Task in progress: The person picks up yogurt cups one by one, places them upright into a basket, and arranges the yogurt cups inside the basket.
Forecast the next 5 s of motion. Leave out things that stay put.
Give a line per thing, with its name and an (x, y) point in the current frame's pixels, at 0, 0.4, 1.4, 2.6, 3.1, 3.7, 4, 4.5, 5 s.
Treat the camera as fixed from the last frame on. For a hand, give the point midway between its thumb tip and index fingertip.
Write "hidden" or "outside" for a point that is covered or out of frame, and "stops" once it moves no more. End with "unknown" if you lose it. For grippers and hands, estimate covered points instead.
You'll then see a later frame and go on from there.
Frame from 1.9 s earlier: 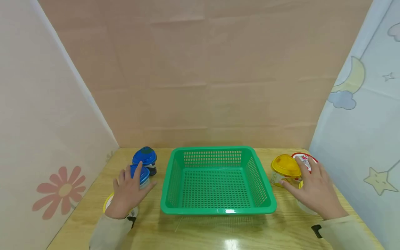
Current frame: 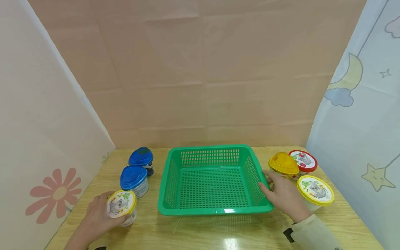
round yogurt cup with yellow-rimmed koala lid: (123, 208) (128, 208) (146, 179) (176, 158) (182, 161) (183, 165) (185, 166) (187, 169) (188, 172)
left hand: (120, 207) (127, 208) (145, 180) (176, 157) (183, 160) (183, 161) (185, 162) (187, 165) (187, 171)

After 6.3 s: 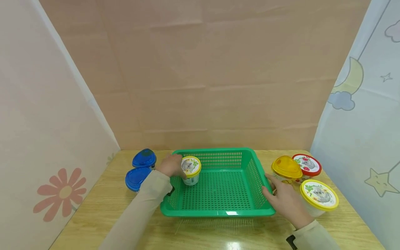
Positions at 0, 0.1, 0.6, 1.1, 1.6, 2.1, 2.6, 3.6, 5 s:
yogurt cup with plain blue triangular lid: (136, 180) (136, 180) (136, 180) (136, 180) (136, 180) (141, 182) (141, 183) (144, 184) (152, 172)
left hand: (187, 172) (187, 172) (185, 164) (158, 166) (139, 175) (138, 178) (137, 180) (140, 180) (147, 168)

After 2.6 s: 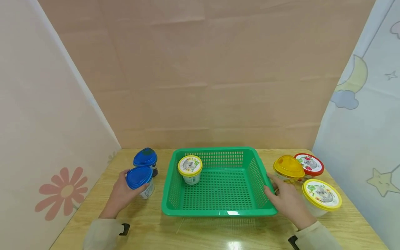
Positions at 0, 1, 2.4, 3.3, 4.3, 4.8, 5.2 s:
yogurt cup with plain blue triangular lid: (141, 181) (143, 182) (150, 169) (165, 158) (186, 153) (197, 151) (206, 153)
left hand: (138, 179) (141, 179) (148, 167) (164, 157) (185, 149) (198, 148) (208, 150)

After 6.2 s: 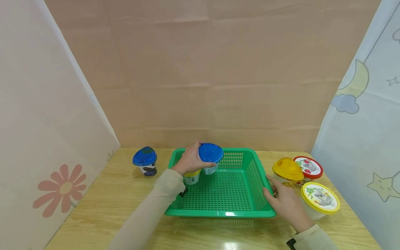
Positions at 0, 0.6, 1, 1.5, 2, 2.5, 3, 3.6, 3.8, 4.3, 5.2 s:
yogurt cup with plain blue triangular lid: (211, 158) (214, 162) (214, 164) stops
left hand: (213, 154) (215, 158) (215, 160) (214, 161) (215, 161) (214, 161) (204, 152) (164, 146) (157, 147) (147, 151) (144, 157)

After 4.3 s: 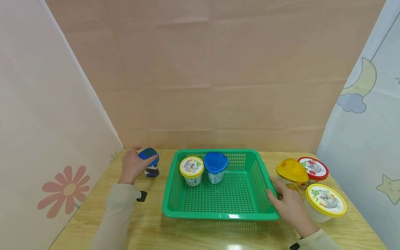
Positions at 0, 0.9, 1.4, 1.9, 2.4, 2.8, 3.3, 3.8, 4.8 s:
panda yogurt cup with blue triangular lid: (149, 161) (149, 161) (148, 162) (148, 161) (148, 162) (149, 161) (151, 158) (154, 155) (177, 172)
left hand: (149, 152) (146, 158) (147, 158) (146, 158) (146, 159) (147, 158) (149, 155) (152, 152) (176, 169)

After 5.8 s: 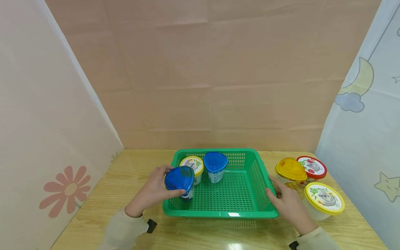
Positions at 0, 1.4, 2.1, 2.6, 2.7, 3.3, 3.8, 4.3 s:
panda yogurt cup with blue triangular lid: (181, 182) (187, 190) stops
left hand: (181, 182) (189, 191) (173, 175) (172, 180) stops
right hand: (271, 184) (271, 184) (272, 182) (284, 181) (289, 180) (300, 174) stops

